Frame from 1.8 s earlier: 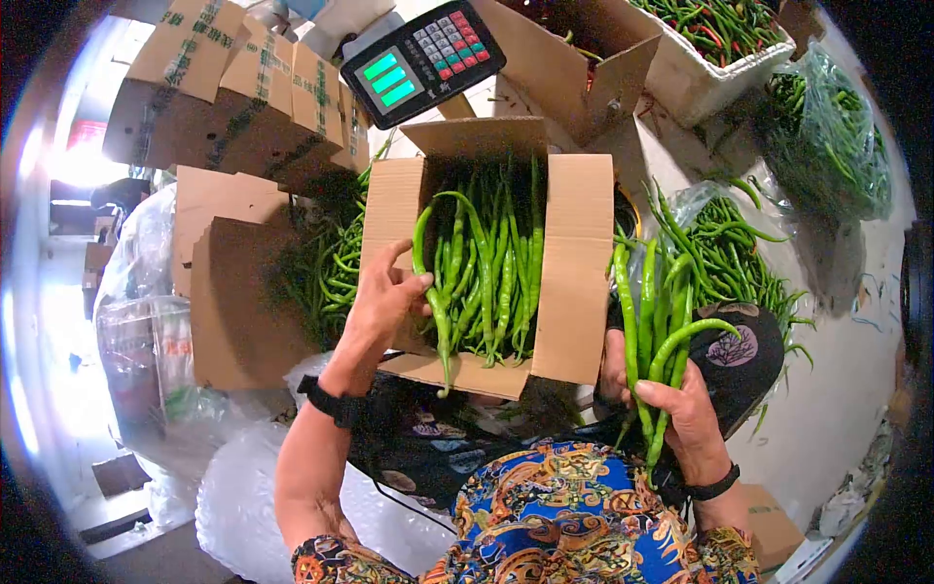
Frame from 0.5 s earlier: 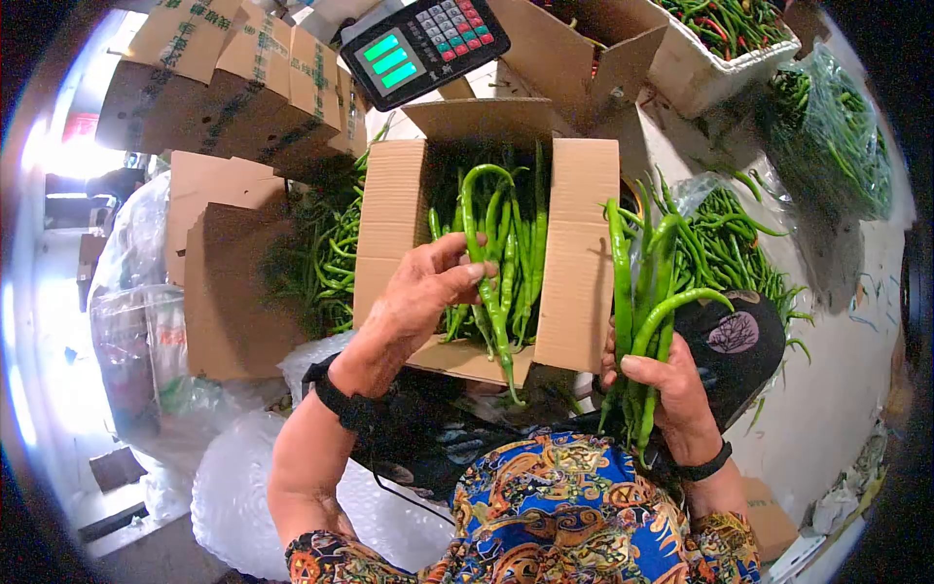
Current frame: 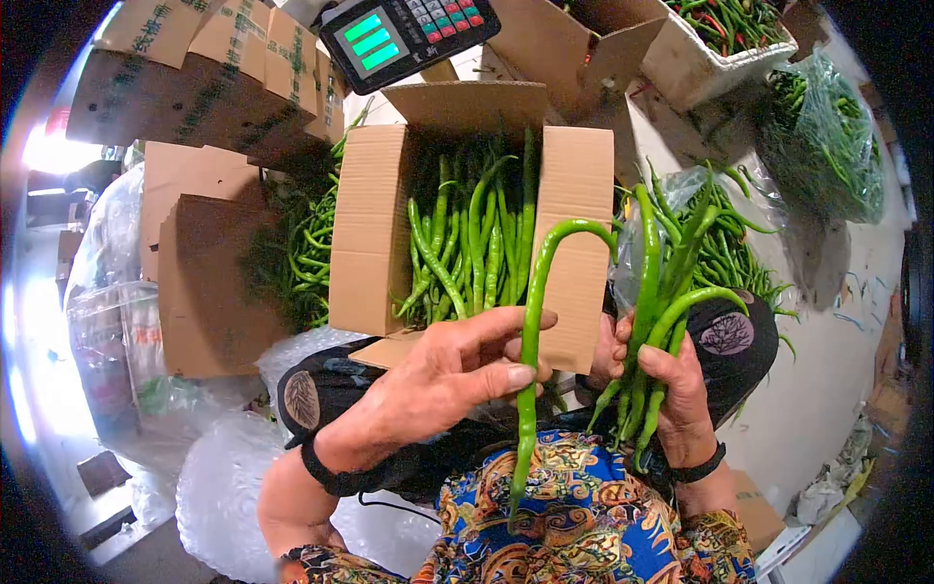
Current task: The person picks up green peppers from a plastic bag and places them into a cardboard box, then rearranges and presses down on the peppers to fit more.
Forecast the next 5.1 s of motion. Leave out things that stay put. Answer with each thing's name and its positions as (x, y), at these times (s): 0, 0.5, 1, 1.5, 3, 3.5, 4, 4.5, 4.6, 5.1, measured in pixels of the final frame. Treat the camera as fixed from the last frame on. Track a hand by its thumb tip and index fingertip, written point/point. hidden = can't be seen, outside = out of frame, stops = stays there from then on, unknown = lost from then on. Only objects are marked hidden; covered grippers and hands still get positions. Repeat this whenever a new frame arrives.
bunch of green peppers: (657, 307) (652, 307) (646, 302) (668, 309) (607, 311) (612, 298) hidden hidden hidden hidden
hooked green pepper: (530, 350) (505, 335) hidden hidden hidden hidden hidden hidden hidden hidden
long curved green pepper: (647, 285) (639, 282) (619, 287) (497, 304) (476, 304) (464, 276) (464, 276) hidden hidden hidden
wavy hooked green pepper: hidden hidden hidden hidden (587, 297) (597, 288) (385, 315) hidden hidden hidden
long green pepper: hidden hidden hidden hidden (617, 304) (628, 294) (600, 307) (493, 262) (458, 253) (443, 235)
left hand: (534, 377)/(547, 321) (503, 338)/(515, 290) (448, 241)/(430, 192) (505, 293)/(510, 256) (478, 253)/(481, 248) (462, 206)/(441, 166) (353, 208)/(364, 192) (502, 276)/(493, 260) (473, 239)/(467, 236) (441, 243)/(428, 217)
right hand: (646, 354)/(627, 322) (640, 356)/(621, 317) (608, 365)/(598, 338) (648, 343)/(629, 300) (598, 333)/(567, 319) (627, 338)/(573, 339) (583, 354)/(542, 329) (486, 353)/(495, 306) (475, 334)/(491, 291) (433, 307)/(455, 280)

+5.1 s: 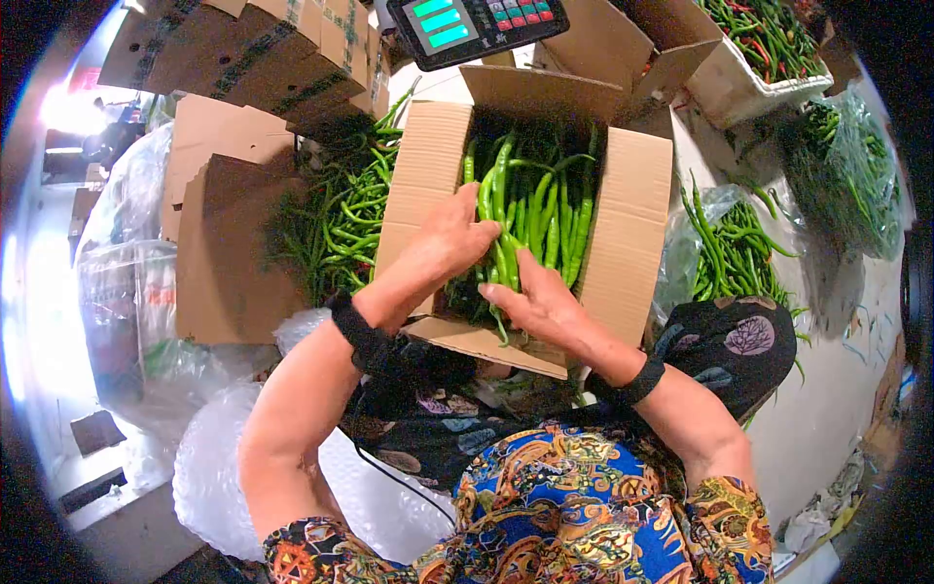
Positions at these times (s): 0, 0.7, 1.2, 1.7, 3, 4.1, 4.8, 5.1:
bunch of green peppers: hidden hidden hidden hidden (759, 243) (879, 368) (830, 369) (803, 379)
curved green pepper: hidden hidden hidden hidden hidden (857, 288) (615, 281) (493, 215)
left hand: (499, 226)/(484, 200) (542, 257)/(561, 200) (546, 253)/(568, 210) (620, 325)/(634, 284) (660, 354)/(668, 325) (764, 426)/(768, 382) (711, 360)/(714, 331) (563, 264)/(548, 212)
right hand: (487, 289)/(507, 265) (517, 318)/(532, 279) (614, 386)/(621, 319) (731, 304)/(755, 280) (743, 250)/(751, 233) (885, 358)/(882, 339) (838, 370)/(829, 331) (811, 379)/(797, 344)

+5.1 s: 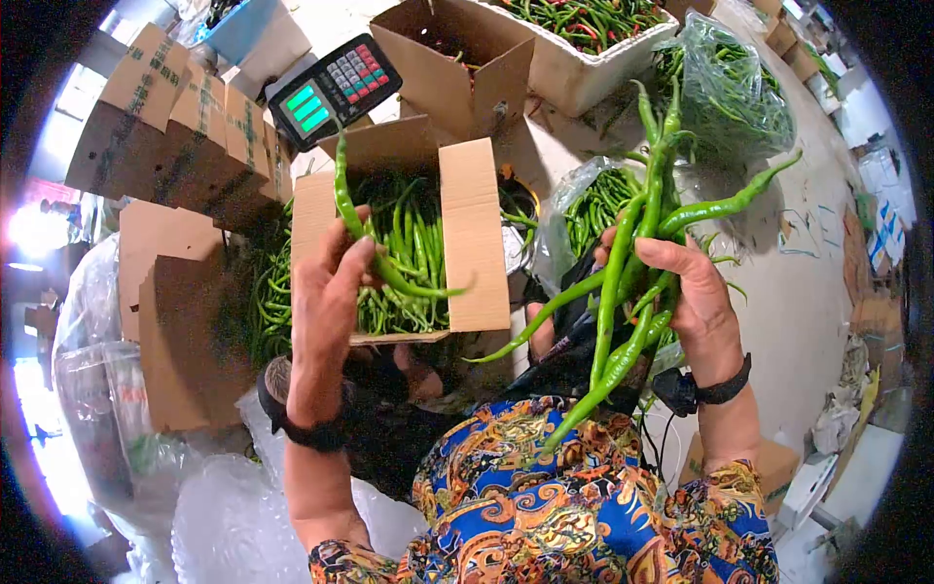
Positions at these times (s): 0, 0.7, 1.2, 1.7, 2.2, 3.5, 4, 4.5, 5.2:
bunch of green peppers: (642, 248) (573, 259) (543, 279) (544, 275) (532, 254) (529, 255) (503, 256) (509, 255) (553, 208)
slender green pepper: hidden (533, 290) (195, 252) hidden hidden hidden hidden hidden hidden
thin bent green pepper: hidden hidden (510, 319) (433, 312) (433, 262) hidden hidden hidden hidden
green pepper with curled stem: hidden hidden (528, 314) (529, 297) (520, 288) (358, 256) (438, 246) (428, 246) (407, 244)
red-tipped green pepper: hidden hidden hidden hidden hidden hidden hidden (439, 229) (393, 242)
left hand: (371, 240)/(366, 215) (527, 334)/(533, 317) (265, 336)/(267, 303) (437, 329)/(452, 318) (418, 321)/(417, 291) (355, 242)/(364, 237) (442, 267)/(430, 257) (451, 240)/(451, 232) (400, 247)/(409, 238)
right hand: (644, 241)/(621, 224) (560, 265)/(549, 239) (540, 292)/(514, 265) (538, 273)/(513, 263) (536, 274)/(513, 264) (516, 245)/(503, 233) (486, 253)/(484, 242) (498, 253)/(483, 228) (580, 219)/(539, 192)

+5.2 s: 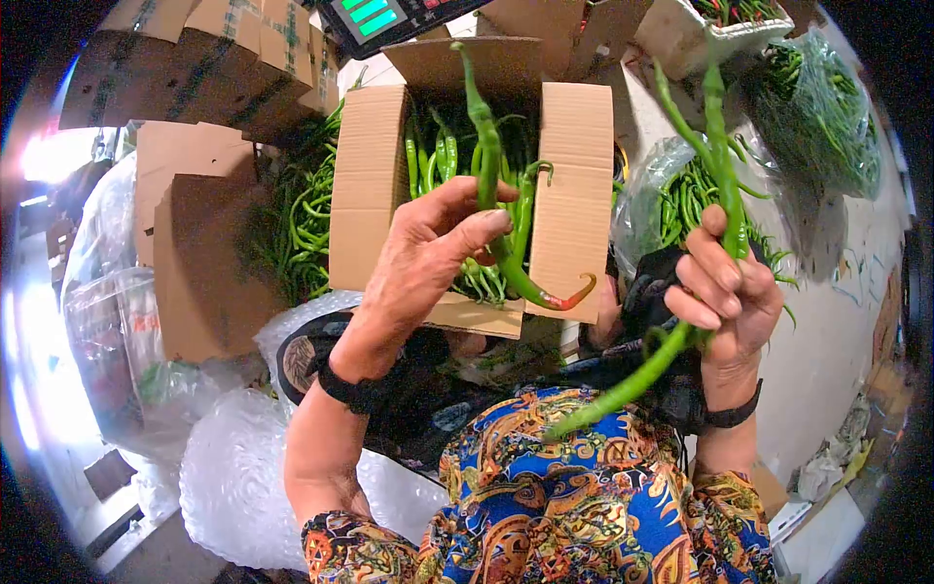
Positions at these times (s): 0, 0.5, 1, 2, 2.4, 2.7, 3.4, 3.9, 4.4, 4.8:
bunch of green peppers: (722, 234) (658, 242) (704, 211) (587, 230) (518, 221) (515, 215) (497, 170) (483, 188) (488, 191) (430, 193)
red-tipped green pepper: (492, 204) (259, 178) hidden hidden hidden hidden hidden hidden hidden hidden
left hand: (504, 216)/(511, 200) (273, 246)/(286, 224) (504, 323)/(519, 317) (565, 263)/(563, 237) (526, 231)/(535, 214) (516, 219)/(525, 193) (510, 205)/(503, 165) (479, 201)/(479, 177) (466, 211)/(456, 167) (448, 235)/(441, 220)
right hand: (749, 263)/(711, 206) (683, 235)/(649, 203) (718, 193)/(699, 172) (592, 239)/(573, 217) (620, 245)/(593, 219) (582, 304)/(561, 272) (555, 309)/(535, 276) (538, 286)/(532, 249) (516, 234)/(513, 221) (488, 211)/(460, 159)

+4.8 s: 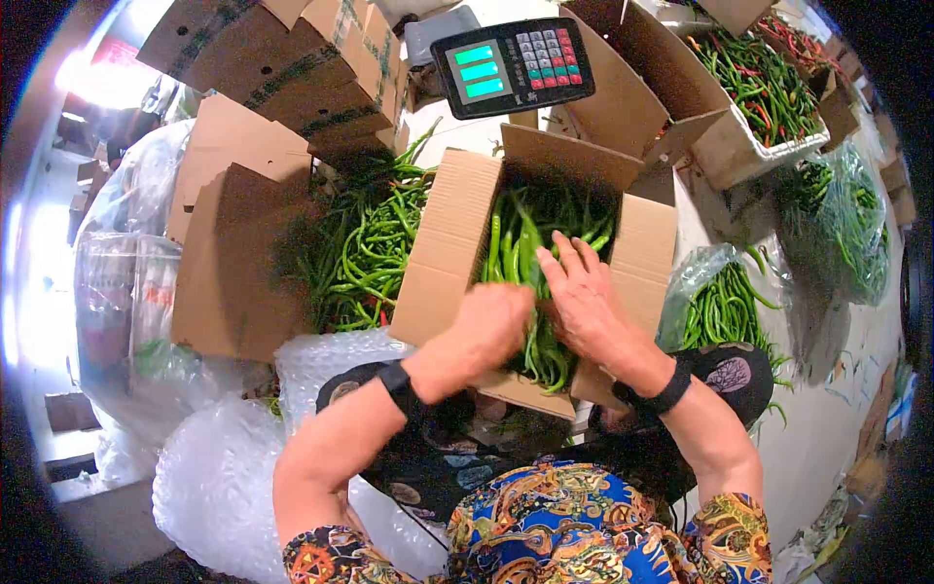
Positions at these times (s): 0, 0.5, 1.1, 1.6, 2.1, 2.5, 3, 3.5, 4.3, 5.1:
bunch of green peppers: hidden hidden hidden hidden hidden hidden hidden (710, 320) (809, 371) (783, 438)
left hand: (514, 312)/(511, 298) (486, 278)/(495, 255) (438, 256)/(401, 215) (451, 282)/(439, 247) (442, 242)/(442, 212) (529, 274)/(529, 254) (596, 334)/(596, 314) (629, 355)/(632, 335) (695, 423)/(710, 398) (782, 449)/(783, 425)
right hand: (556, 300)/(545, 249) (528, 310)/(535, 269) (638, 317)/(667, 266) (642, 335)/(648, 305) (794, 310)/(789, 300) (718, 355)/(738, 338) (688, 313)/(713, 308) (696, 321)/(712, 310) (792, 387)/(814, 365) (751, 465)/(783, 422)

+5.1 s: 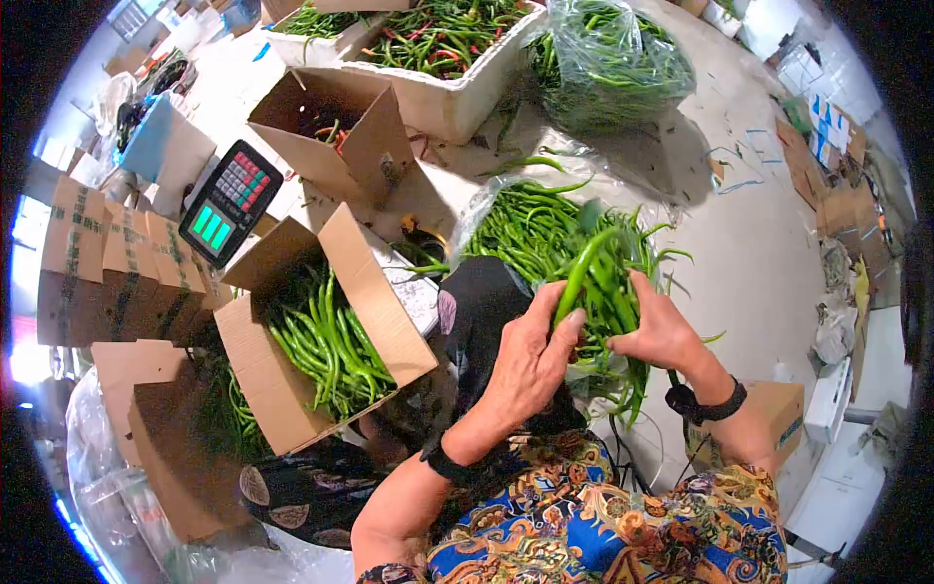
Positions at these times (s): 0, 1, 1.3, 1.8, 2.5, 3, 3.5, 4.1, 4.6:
bunch of green peppers: (613, 292) (479, 307) (448, 333) (439, 332) (488, 354) (447, 360) (437, 339) (418, 348) (435, 347)
long green pepper with curled tip: (581, 274) (306, 337) (301, 343) (326, 342) stops
tapered green pepper: hidden hidden hidden hidden (414, 336) (279, 343) (296, 358) stops
long thin green pepper: hidden (478, 457) (455, 467) (427, 458) (448, 453) (431, 460) (411, 439) (369, 465) (373, 494)
left hand: (580, 313)/(574, 288) (290, 364)/(304, 335) (284, 375)/(294, 351) (354, 423)/(339, 393) (392, 395)/(392, 368) (292, 398)/(287, 385) (421, 455)/(423, 442) (367, 485)/(368, 470) (357, 515)/(367, 509)
right hand: (618, 339)/(627, 273) (490, 329)/(452, 275) (455, 353)/(427, 306) (448, 334)/(417, 305) (482, 361)/(464, 326) (447, 344)/(419, 326) (440, 344)/(410, 305) (411, 345)/(396, 322) (426, 306)/(409, 312)

